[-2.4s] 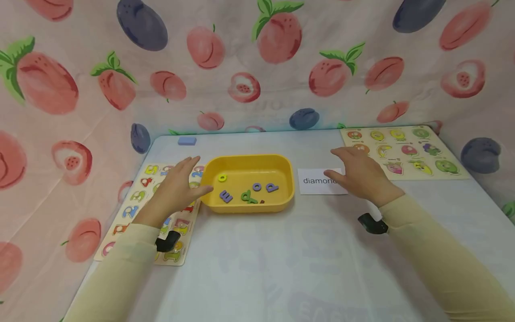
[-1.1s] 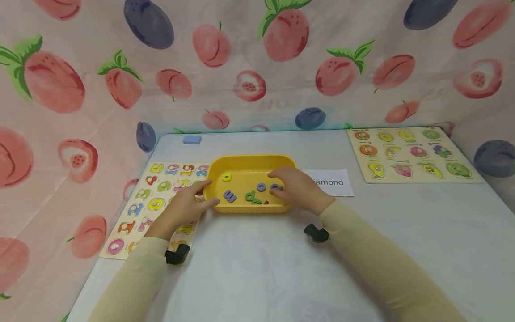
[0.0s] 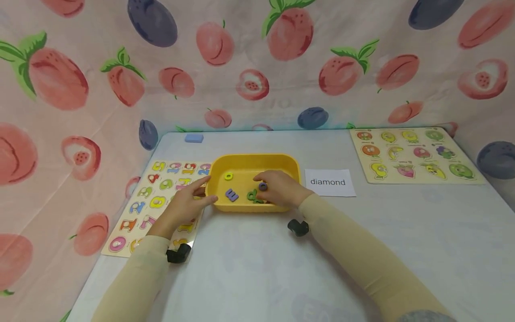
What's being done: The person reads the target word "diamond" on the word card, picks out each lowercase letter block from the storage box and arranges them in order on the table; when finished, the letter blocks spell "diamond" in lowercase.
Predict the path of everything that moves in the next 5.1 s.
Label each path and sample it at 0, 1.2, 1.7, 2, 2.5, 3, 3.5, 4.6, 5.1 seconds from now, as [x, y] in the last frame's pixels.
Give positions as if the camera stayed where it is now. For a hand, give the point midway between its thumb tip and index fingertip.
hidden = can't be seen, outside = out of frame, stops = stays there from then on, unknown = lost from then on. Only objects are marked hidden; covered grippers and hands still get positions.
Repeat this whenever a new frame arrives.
green letter d block: [252, 195] [251, 194] [253, 189] [254, 189] [253, 184] [267, 169] [291, 167] [317, 188] [314, 194]
right hand: [256, 188] [250, 190] [254, 188] [254, 188] [254, 182] [269, 169] [294, 167] [319, 188] [315, 194]

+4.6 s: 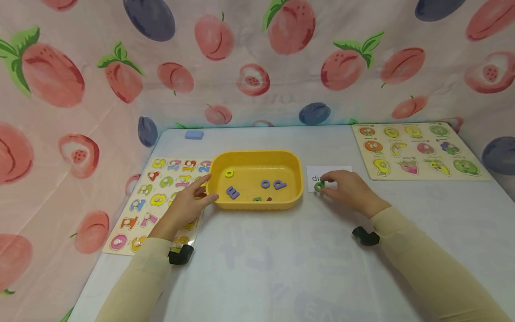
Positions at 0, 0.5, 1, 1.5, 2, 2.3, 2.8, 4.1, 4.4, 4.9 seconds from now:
right hand: [321, 186] [317, 192] [316, 194] [316, 195] [312, 181] [294, 173] [271, 182] [255, 193] stops

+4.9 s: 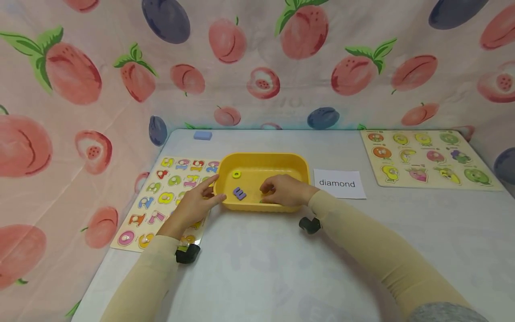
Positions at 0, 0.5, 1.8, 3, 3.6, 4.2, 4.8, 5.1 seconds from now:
right hand: [262, 196] [262, 195] [266, 194] [268, 191] stops

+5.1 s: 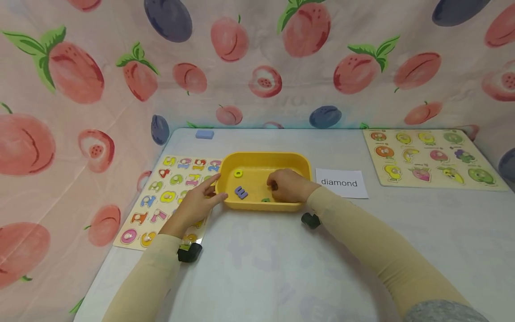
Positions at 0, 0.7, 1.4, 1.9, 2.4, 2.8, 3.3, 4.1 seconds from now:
dark red letter i block: [274, 186] [272, 180] [294, 174] [314, 176] [315, 180] [322, 181] [335, 188] [333, 195]
right hand: [272, 190] [271, 182] [292, 177] [313, 178] [314, 181] [322, 182] [334, 189] [333, 198]

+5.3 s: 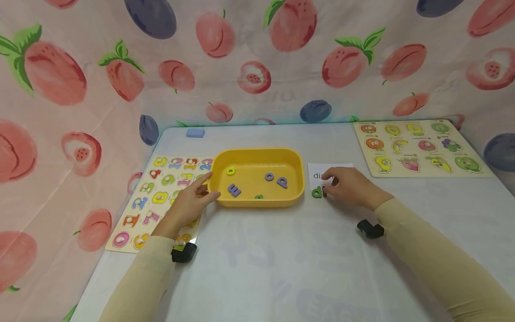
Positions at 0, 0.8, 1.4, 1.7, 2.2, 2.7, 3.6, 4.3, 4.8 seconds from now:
right hand: [323, 185] [298, 169] [267, 182] [261, 184] [254, 186] [254, 186] [241, 181] [230, 180] [230, 181]

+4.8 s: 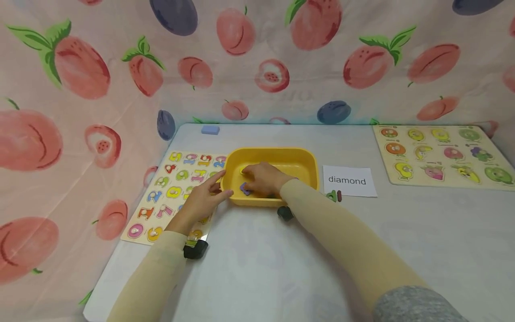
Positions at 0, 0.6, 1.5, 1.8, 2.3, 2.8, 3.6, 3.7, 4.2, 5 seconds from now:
yellow letter a block: [245, 173] [256, 174] [255, 178] [257, 181] [259, 176] [269, 173] [303, 171] [306, 171] [326, 173] [349, 188]
right hand: [243, 180] [254, 178] [256, 179] [257, 180] [258, 177] [267, 175] [301, 174] [306, 173] [325, 175] [347, 188]

